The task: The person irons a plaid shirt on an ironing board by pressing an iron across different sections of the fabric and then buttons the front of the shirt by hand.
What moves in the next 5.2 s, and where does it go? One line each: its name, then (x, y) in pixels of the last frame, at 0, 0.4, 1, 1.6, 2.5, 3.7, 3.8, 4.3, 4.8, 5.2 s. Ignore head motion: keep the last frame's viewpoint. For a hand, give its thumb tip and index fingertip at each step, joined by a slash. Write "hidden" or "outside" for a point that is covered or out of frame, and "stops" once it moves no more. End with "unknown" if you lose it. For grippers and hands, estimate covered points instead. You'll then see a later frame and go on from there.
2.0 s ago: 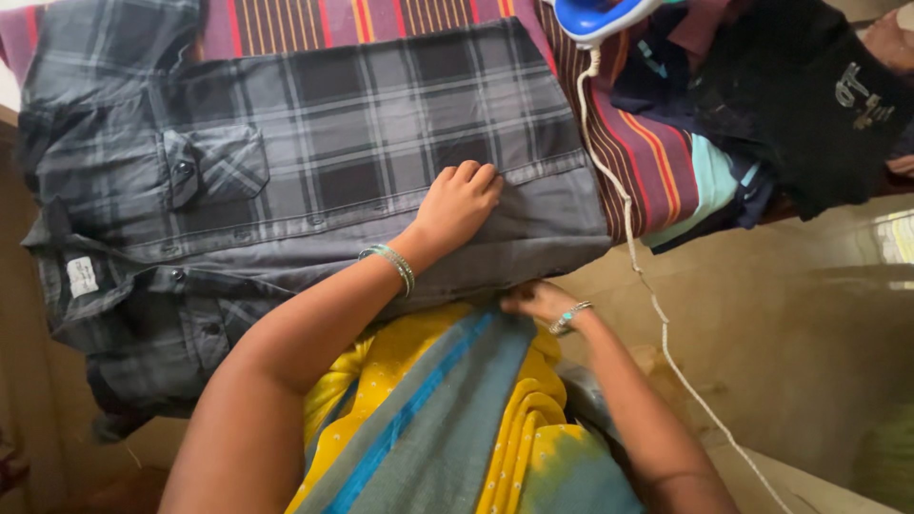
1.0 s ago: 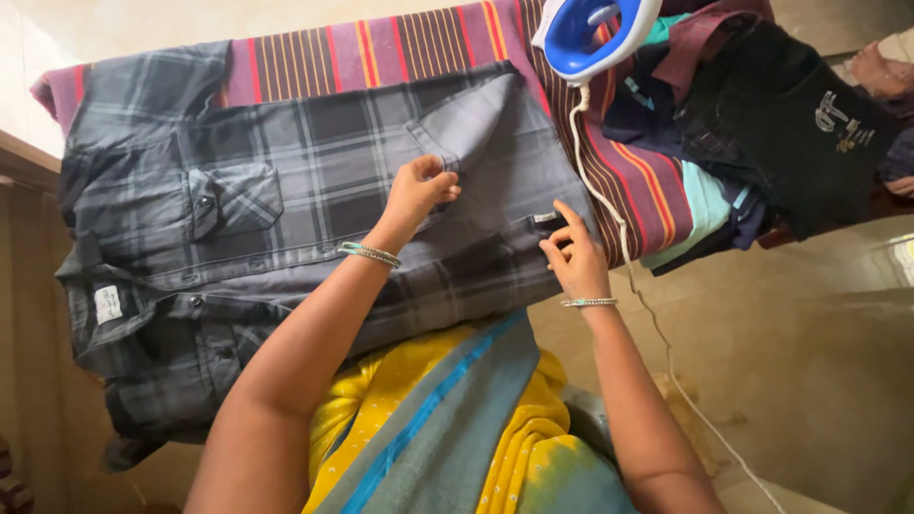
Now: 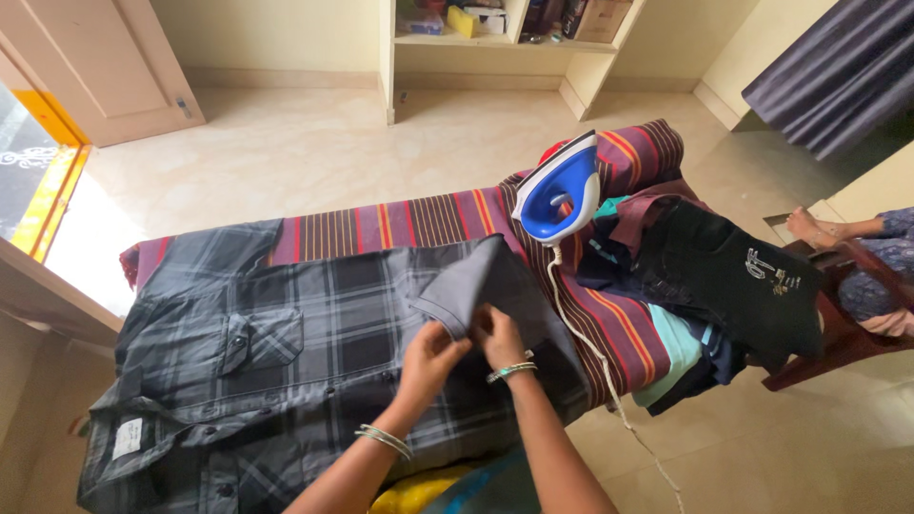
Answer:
gray and black plaid shirt: (326, 368) (324, 367) (326, 369) (329, 365) (328, 367) (336, 361) stops
left hand: (464, 342)/(458, 327) (460, 363)/(445, 356) (439, 341)/(430, 323) (428, 339)/(416, 334) (430, 348)/(422, 343) (433, 340)/(423, 338) stops
right hand: (474, 328)/(473, 321) (482, 387)/(489, 373) (436, 344)/(442, 327) (439, 346)/(441, 338) (444, 350)/(442, 343) (447, 340)/(454, 325) (445, 341)/(455, 324) (447, 338)/(447, 330) (444, 342)/(458, 323) (445, 342)/(458, 321)

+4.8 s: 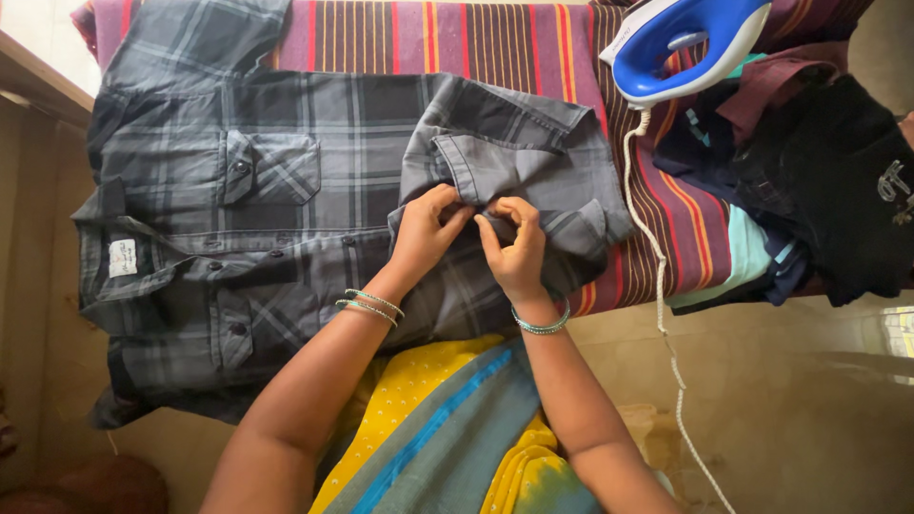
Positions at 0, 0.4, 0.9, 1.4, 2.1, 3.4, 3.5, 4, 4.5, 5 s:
left hand: (470, 211)/(459, 208) (472, 213)/(460, 211) (475, 215)/(464, 212) (475, 221)/(472, 206) (474, 231)/(476, 213) (471, 226)/(471, 216) stops
right hand: (480, 218)/(505, 200) (481, 219)/(505, 198) (487, 217)/(510, 195) (488, 219)/(512, 187) (480, 221)/(484, 210) (480, 229)/(484, 214) (478, 228)/(483, 214) (481, 219)/(486, 208) (479, 225)/(483, 216) (481, 213)/(479, 203)

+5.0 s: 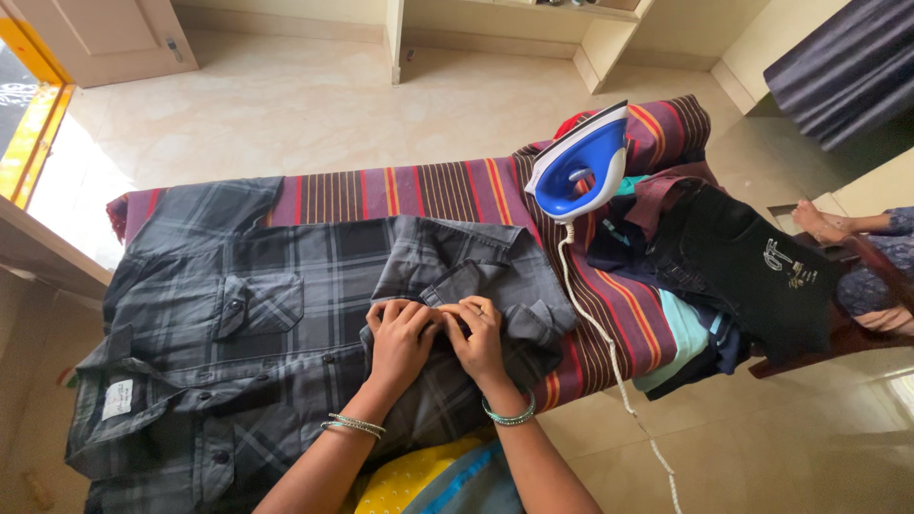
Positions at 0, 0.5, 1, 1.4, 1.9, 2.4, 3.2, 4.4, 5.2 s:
left hand: (436, 324)/(435, 318) (432, 318)/(435, 313) (456, 330)/(443, 313) (424, 316)/(424, 309) (427, 306)/(422, 302) (424, 326)/(418, 316) (437, 318)/(434, 310) (434, 331)/(424, 321) (433, 333)/(429, 324)
right hand: (444, 315)/(441, 307) (475, 316)/(468, 305) (499, 310)/(495, 299) (507, 310)/(503, 297) (501, 303)/(503, 292) (430, 335)/(439, 325) (440, 338)/(445, 326) stops

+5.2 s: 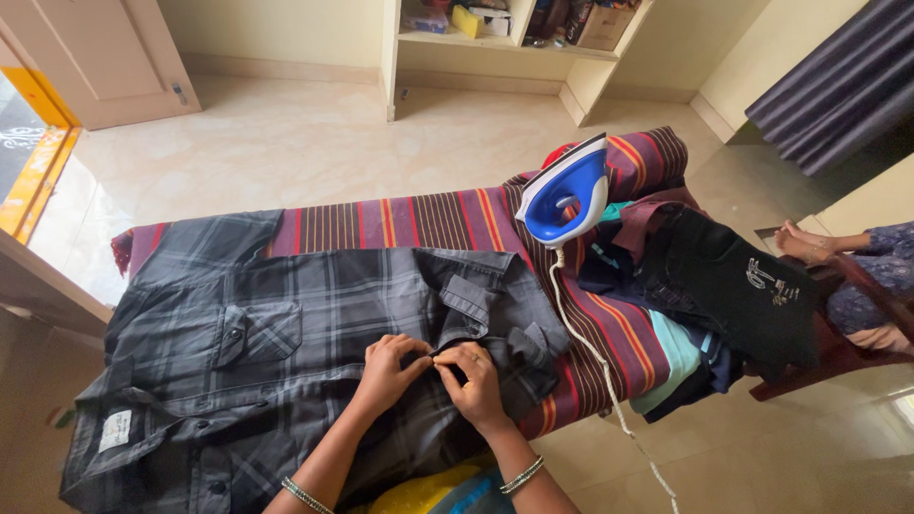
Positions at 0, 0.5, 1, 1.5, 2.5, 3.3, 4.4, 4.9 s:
left hand: (430, 360)/(426, 352) (433, 365)/(429, 354) (431, 365)/(428, 355) (432, 367)/(428, 354) (430, 368)/(428, 357) (427, 361)/(427, 358) (428, 359)/(429, 353) (419, 361)/(424, 327)

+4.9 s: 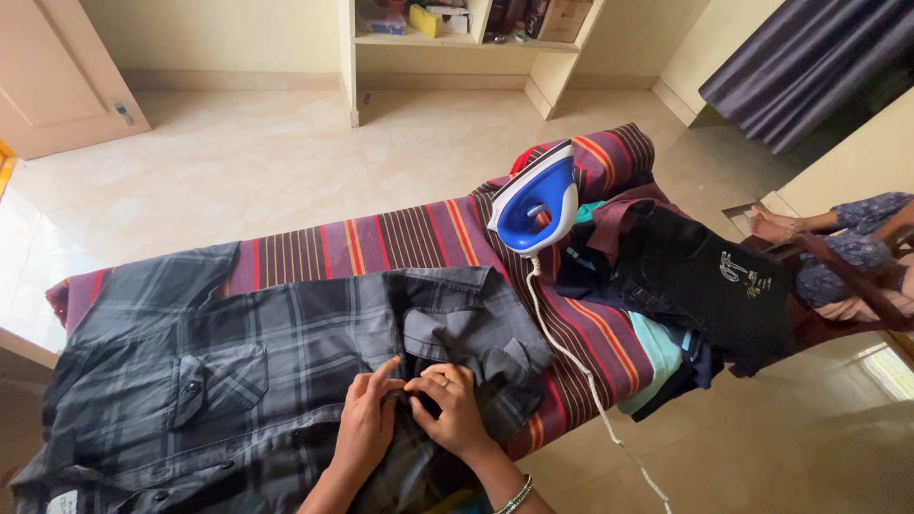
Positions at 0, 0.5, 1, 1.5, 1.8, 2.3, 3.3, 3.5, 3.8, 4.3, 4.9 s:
left hand: (394, 397)/(396, 362) (380, 404)/(389, 362) (380, 400)/(389, 372) (338, 408)/(342, 387) (344, 400)/(343, 393) (363, 402)/(357, 398) (364, 422)/(358, 407) (363, 426)/(360, 410) (371, 430)/(368, 421) (364, 413)/(356, 412) (366, 422)/(358, 407)
right hand: (412, 400)/(411, 388) (407, 411)/(404, 398) (418, 390)/(421, 381) (427, 389)/(428, 387) (431, 384)/(433, 381) (430, 382)/(432, 379) (425, 392)/(428, 389) stops

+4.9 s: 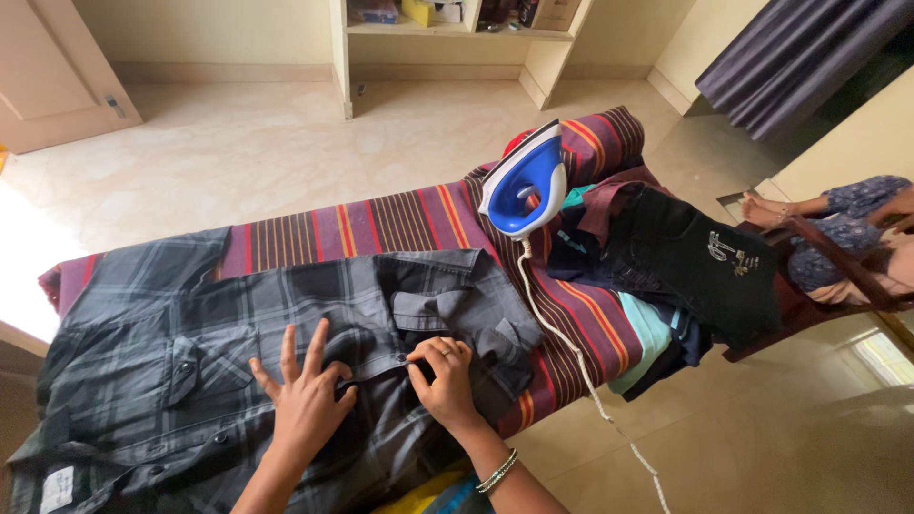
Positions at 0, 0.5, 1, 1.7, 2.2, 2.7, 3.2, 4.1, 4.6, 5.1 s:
right hand: (410, 365)/(413, 358) (394, 378)/(391, 352) (363, 392)/(356, 375) (363, 383)/(353, 370) (364, 380)/(354, 370) (364, 380)/(354, 373) (359, 385)/(355, 374) (355, 389)/(358, 383) (357, 386)/(361, 381) (361, 375)/(352, 369)

